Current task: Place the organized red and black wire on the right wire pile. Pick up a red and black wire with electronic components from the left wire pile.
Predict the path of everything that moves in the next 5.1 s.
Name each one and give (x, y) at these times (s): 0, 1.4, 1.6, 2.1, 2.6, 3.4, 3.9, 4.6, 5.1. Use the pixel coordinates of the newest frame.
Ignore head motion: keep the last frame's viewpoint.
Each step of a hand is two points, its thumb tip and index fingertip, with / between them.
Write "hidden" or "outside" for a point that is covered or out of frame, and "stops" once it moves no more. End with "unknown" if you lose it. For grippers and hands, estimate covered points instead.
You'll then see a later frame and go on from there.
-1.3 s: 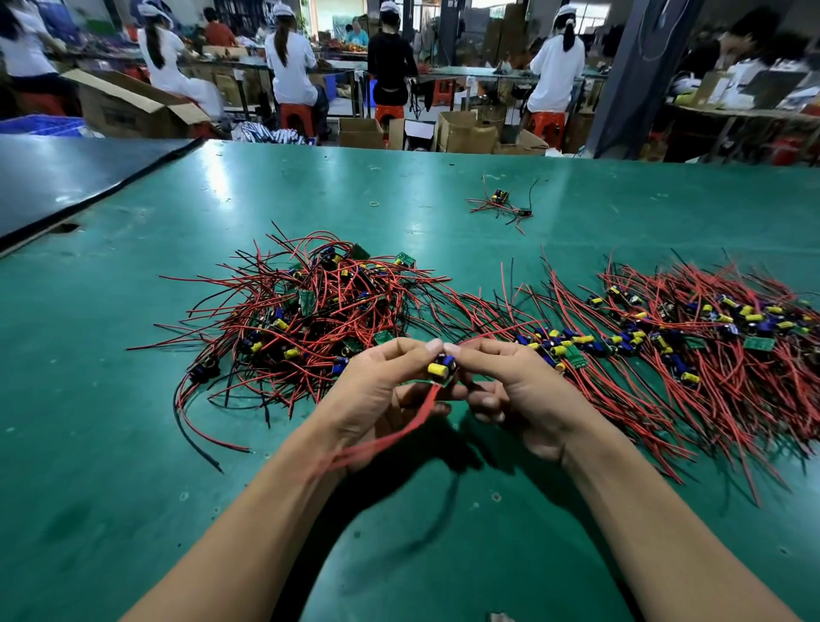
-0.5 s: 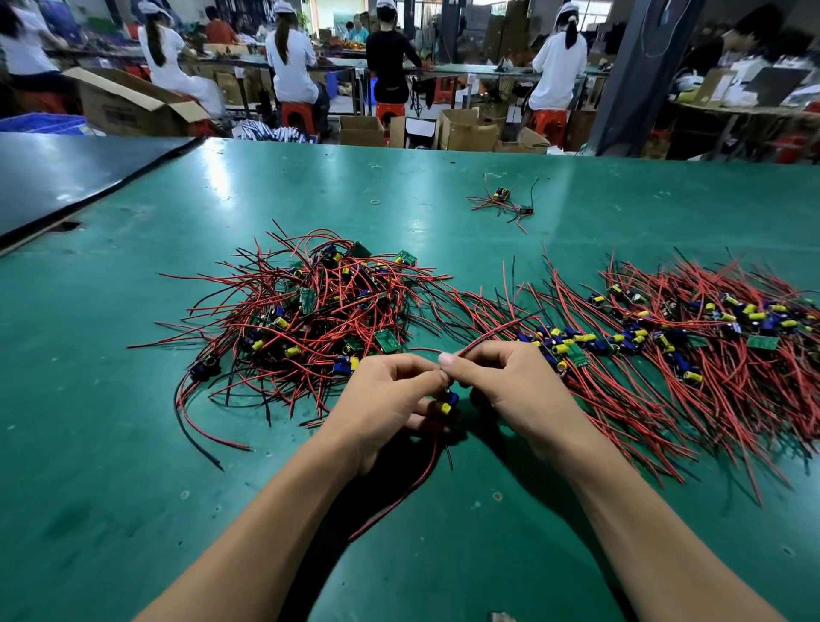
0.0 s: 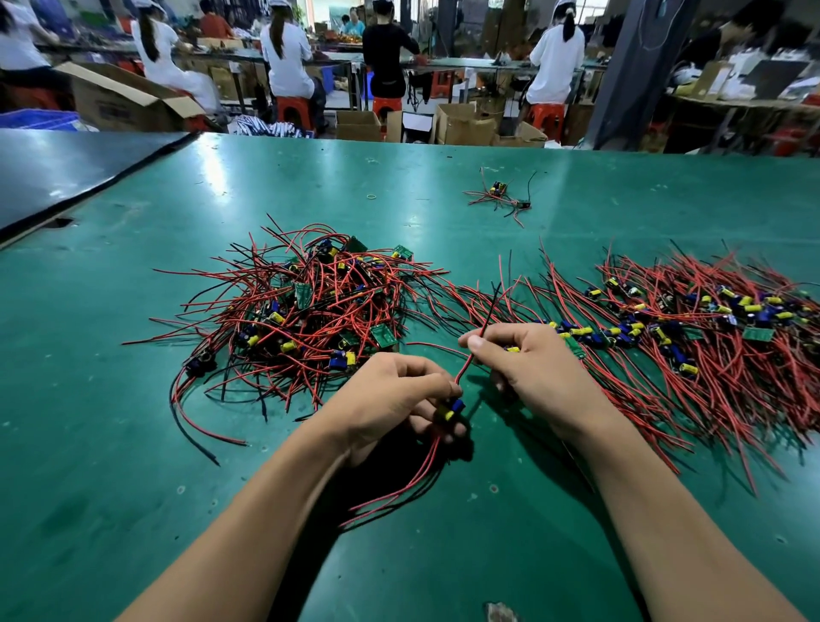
small circuit board with red and black wires: (451, 410) (437, 446) (439, 441) (433, 446) (446, 434) (486, 354) (472, 367) stops
small circuit board with red and black wires: (383, 336) (383, 336) (383, 336) (383, 336) (383, 336) (374, 334) (385, 336) (527, 287) (455, 344)
left hand: (455, 392)/(455, 394) (469, 387)/(468, 400) (462, 377)/(463, 389) (466, 388)/(462, 399) (463, 364)/(466, 378) (388, 324)/(386, 322) (407, 329)/(381, 312) (416, 319)/(355, 253) (420, 322)/(375, 242)
right hand: (467, 337)/(466, 359) (483, 305)/(472, 329) (471, 311)/(454, 333) (466, 324)/(467, 346) (504, 284)/(472, 325) (461, 344)/(464, 330) (442, 362)/(449, 334) (539, 271)/(511, 293) (449, 316)/(441, 349)

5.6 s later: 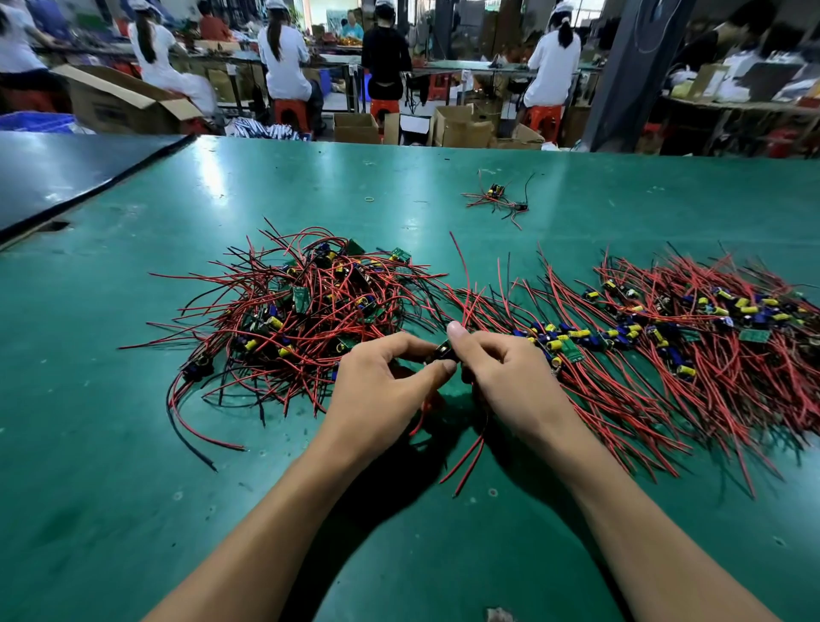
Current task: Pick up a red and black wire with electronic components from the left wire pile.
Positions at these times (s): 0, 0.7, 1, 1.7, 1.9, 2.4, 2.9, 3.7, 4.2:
small circuit board with red and black wires: (443, 355) (440, 384) (441, 406) (448, 414) (436, 413) (430, 411) (438, 407) (418, 380) (416, 344)
left hand: (452, 362)/(444, 357) (454, 362)/(458, 369) (452, 375)/(465, 385) (464, 372)/(474, 388) (455, 360)/(467, 377) (453, 366)/(451, 387) (466, 366)/(461, 388) (387, 301)/(427, 324) (367, 288)/(406, 302)
right hand: (448, 326)/(458, 377) (451, 339)/(449, 351) (447, 363)/(438, 352) (469, 316)/(475, 346) (459, 320)/(461, 350) (448, 335)/(455, 357) (497, 298)/(496, 332) (437, 363)/(452, 353) (416, 364)/(421, 341)

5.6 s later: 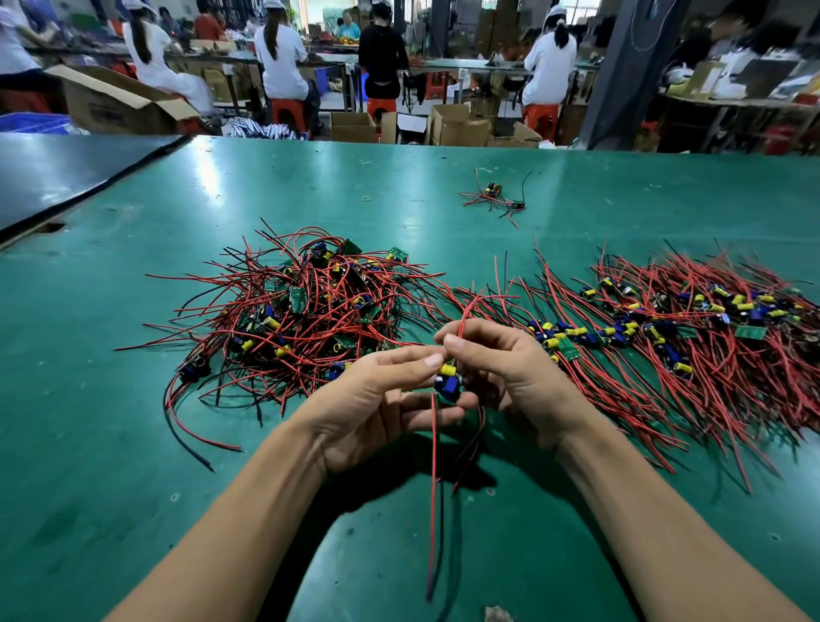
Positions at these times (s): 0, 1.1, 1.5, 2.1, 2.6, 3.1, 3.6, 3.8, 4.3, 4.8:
small circuit board with red and black wires: (448, 382) (440, 418) (438, 416) (425, 424) (415, 418) (415, 409) (421, 421) (420, 420) (422, 423) (433, 368)
left hand: (443, 365)/(459, 358) (459, 390)/(454, 391) (457, 378)/(462, 384) (460, 389)/(453, 392) (450, 383)/(453, 381) (449, 371)/(444, 375) (458, 385)/(452, 392) (460, 391)/(456, 397) (459, 389)/(453, 395) (401, 307)/(445, 315)
right hand: (442, 347)/(433, 343) (459, 330)/(461, 352) (457, 322)/(453, 355) (470, 316)/(476, 345) (480, 308)/(481, 322) (441, 330)/(439, 358) (482, 303)/(487, 338) (502, 293)/(493, 331) (495, 298)/(484, 340) (411, 382)/(436, 356)

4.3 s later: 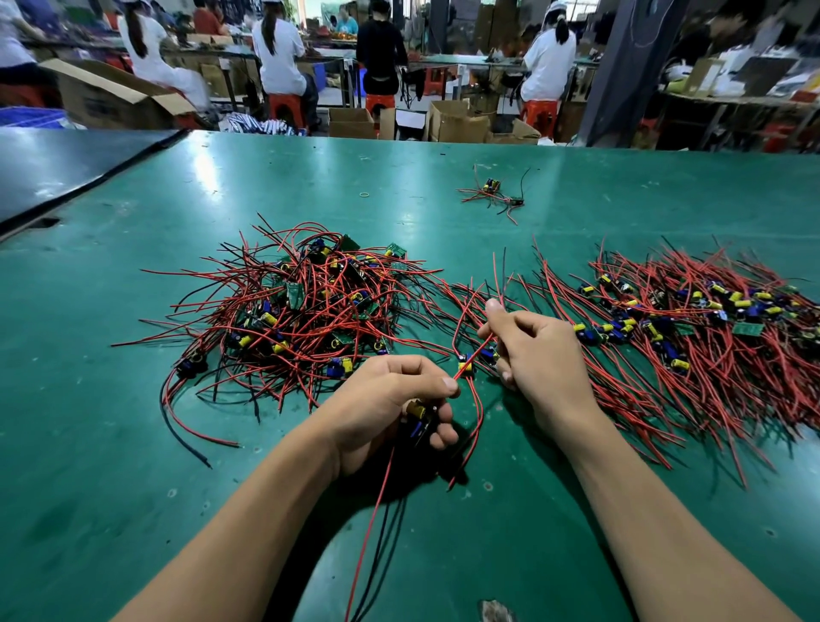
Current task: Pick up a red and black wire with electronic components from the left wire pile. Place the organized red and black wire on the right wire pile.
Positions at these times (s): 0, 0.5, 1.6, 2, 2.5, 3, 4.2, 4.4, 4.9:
small circuit board with red and black wires: (465, 365) hidden (463, 363) (499, 352) hidden hidden hidden hidden hidden
small circuit board with red and black wires: (420, 418) (431, 364) (474, 356) (520, 328) (514, 338) (547, 325) hidden hidden hidden
small circuit board with red and black wires: hidden hidden hidden hidden hidden hidden (378, 338) (390, 353) (446, 364)
left hand: (457, 384)/(450, 390) (399, 302)/(443, 311) (383, 353)/(389, 350) (386, 355)/(393, 351) (387, 355)/(392, 352) (384, 350)/(387, 345) (382, 340)/(390, 322) (393, 343)/(404, 322) (422, 339)/(434, 327)
right hand: (493, 293)/(482, 335) (409, 378)/(434, 351) (450, 360)/(462, 342) (497, 324)/(506, 310) (485, 343)/(514, 309) (526, 321)/(554, 291) (427, 366)/(432, 326) (416, 373)/(408, 316) (419, 361)/(411, 363)

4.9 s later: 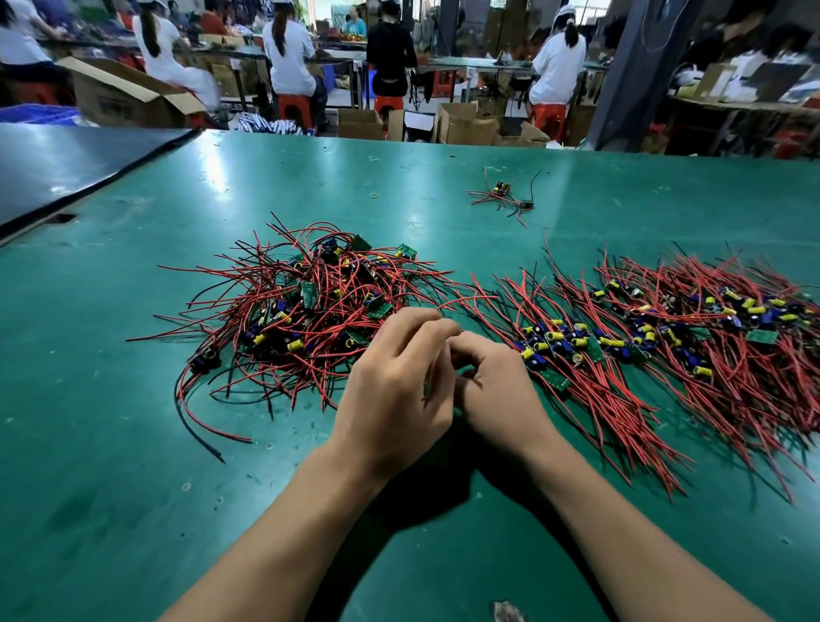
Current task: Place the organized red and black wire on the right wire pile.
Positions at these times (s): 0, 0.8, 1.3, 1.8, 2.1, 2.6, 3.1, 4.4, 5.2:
small circuit board with red and black wires: (459, 365) (481, 306) (509, 310) (470, 340) (454, 359) (445, 395) (441, 406) (438, 416) (410, 332)
left hand: (436, 340)/(448, 328) (407, 348)/(394, 334) (398, 342)/(421, 316) (480, 349)/(482, 352) (460, 353)/(468, 353) (457, 370)/(469, 378) (461, 378)/(468, 396) (469, 380)/(472, 397) (402, 297)/(409, 311)
right hand: (432, 362)/(424, 364) (516, 287)/(500, 293) (523, 285)/(511, 296) (491, 309)/(495, 320) (472, 328)/(473, 332) (456, 350)/(444, 349) (471, 323)/(475, 344) (520, 289)/(488, 335) (425, 333)/(450, 371)

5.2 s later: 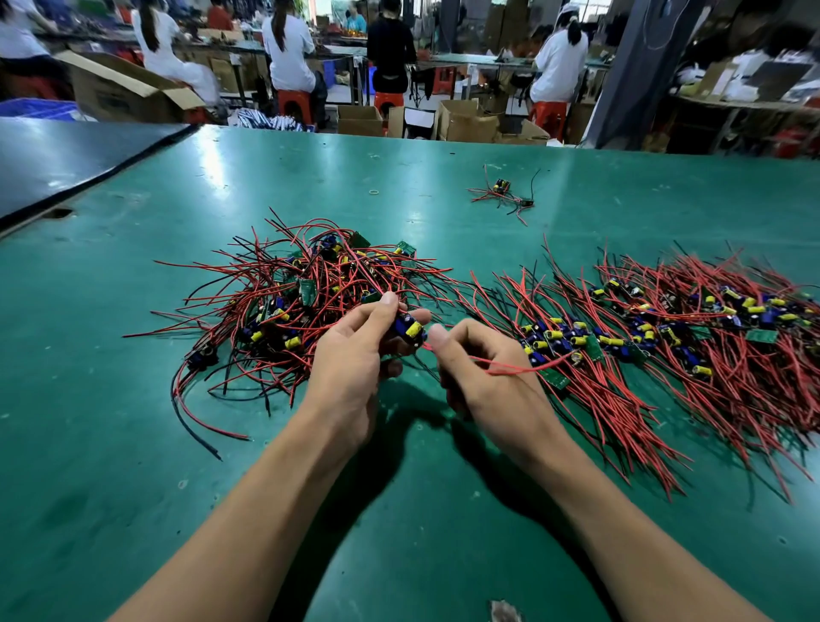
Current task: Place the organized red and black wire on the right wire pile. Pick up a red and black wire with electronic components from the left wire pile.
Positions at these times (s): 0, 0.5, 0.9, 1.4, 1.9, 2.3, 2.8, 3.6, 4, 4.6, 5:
small circuit board with red and black wires: (409, 330) (431, 332) (468, 373) (459, 410) (456, 405) (461, 409) (451, 414) (444, 421) (435, 400) (455, 340) (575, 322)
left hand: (400, 294)/(407, 309) (435, 321)/(455, 344) (466, 356)/(462, 355) (467, 374)/(474, 384) (471, 374)/(477, 384) (472, 375)/(484, 380) (466, 371)/(470, 383) (470, 380)/(471, 392) (448, 342)/(457, 357) (382, 290)/(427, 302) (444, 364)/(439, 354)
right hand: (424, 331)/(449, 369) (463, 324)/(481, 346) (456, 324)/(466, 346) (445, 324)/(419, 351) (481, 301)/(459, 333) (491, 299)/(464, 340) (484, 302)/(461, 338) (526, 292)/(515, 321) (540, 271)/(475, 308) (438, 346)/(447, 331) (552, 314)/(562, 302)

